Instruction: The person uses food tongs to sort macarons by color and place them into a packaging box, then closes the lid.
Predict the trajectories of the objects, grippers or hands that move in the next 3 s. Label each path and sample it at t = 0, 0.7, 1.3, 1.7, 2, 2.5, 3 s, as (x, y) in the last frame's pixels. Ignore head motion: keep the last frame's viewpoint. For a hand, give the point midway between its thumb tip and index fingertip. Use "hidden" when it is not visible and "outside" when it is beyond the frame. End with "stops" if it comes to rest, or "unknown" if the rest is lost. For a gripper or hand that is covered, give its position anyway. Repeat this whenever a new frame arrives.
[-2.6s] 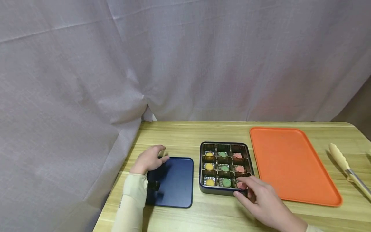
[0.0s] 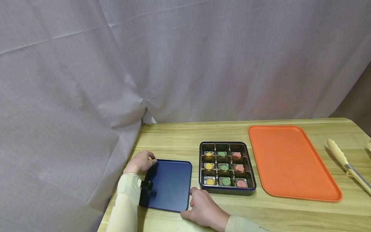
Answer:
dark blue square box lid: (167, 185) (166, 182) (166, 179) (165, 175) (164, 170) (162, 161) (172, 155)
left hand: (163, 161) (159, 158) (155, 154) (153, 150) (151, 144) (147, 135) (151, 133)
right hand: (190, 204) (191, 200) (192, 195) (190, 198) (189, 197) (188, 187) (204, 173)

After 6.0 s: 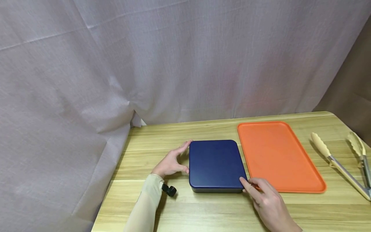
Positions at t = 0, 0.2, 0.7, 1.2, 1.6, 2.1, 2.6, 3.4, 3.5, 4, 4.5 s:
left hand: (196, 154) (197, 154) (196, 154) (198, 154) (198, 153) (197, 154) (197, 153) (197, 151) (196, 148) (204, 148) (207, 149)
right hand: (249, 183) (249, 183) (245, 182) (245, 182) (245, 181) (245, 180) (244, 180) (246, 177) (246, 173) (231, 153) (228, 145)

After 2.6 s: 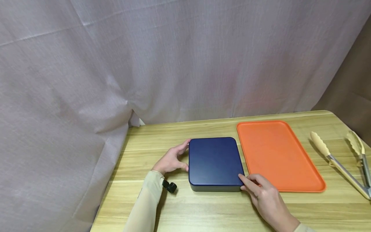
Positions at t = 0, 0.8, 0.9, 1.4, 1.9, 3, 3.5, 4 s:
left hand: (196, 153) (196, 151) (196, 148) (204, 148) (206, 149) (211, 158) (212, 165) unknown
right hand: (244, 180) (246, 177) (246, 173) (231, 153) (228, 145) (228, 157) (228, 164) (227, 164)

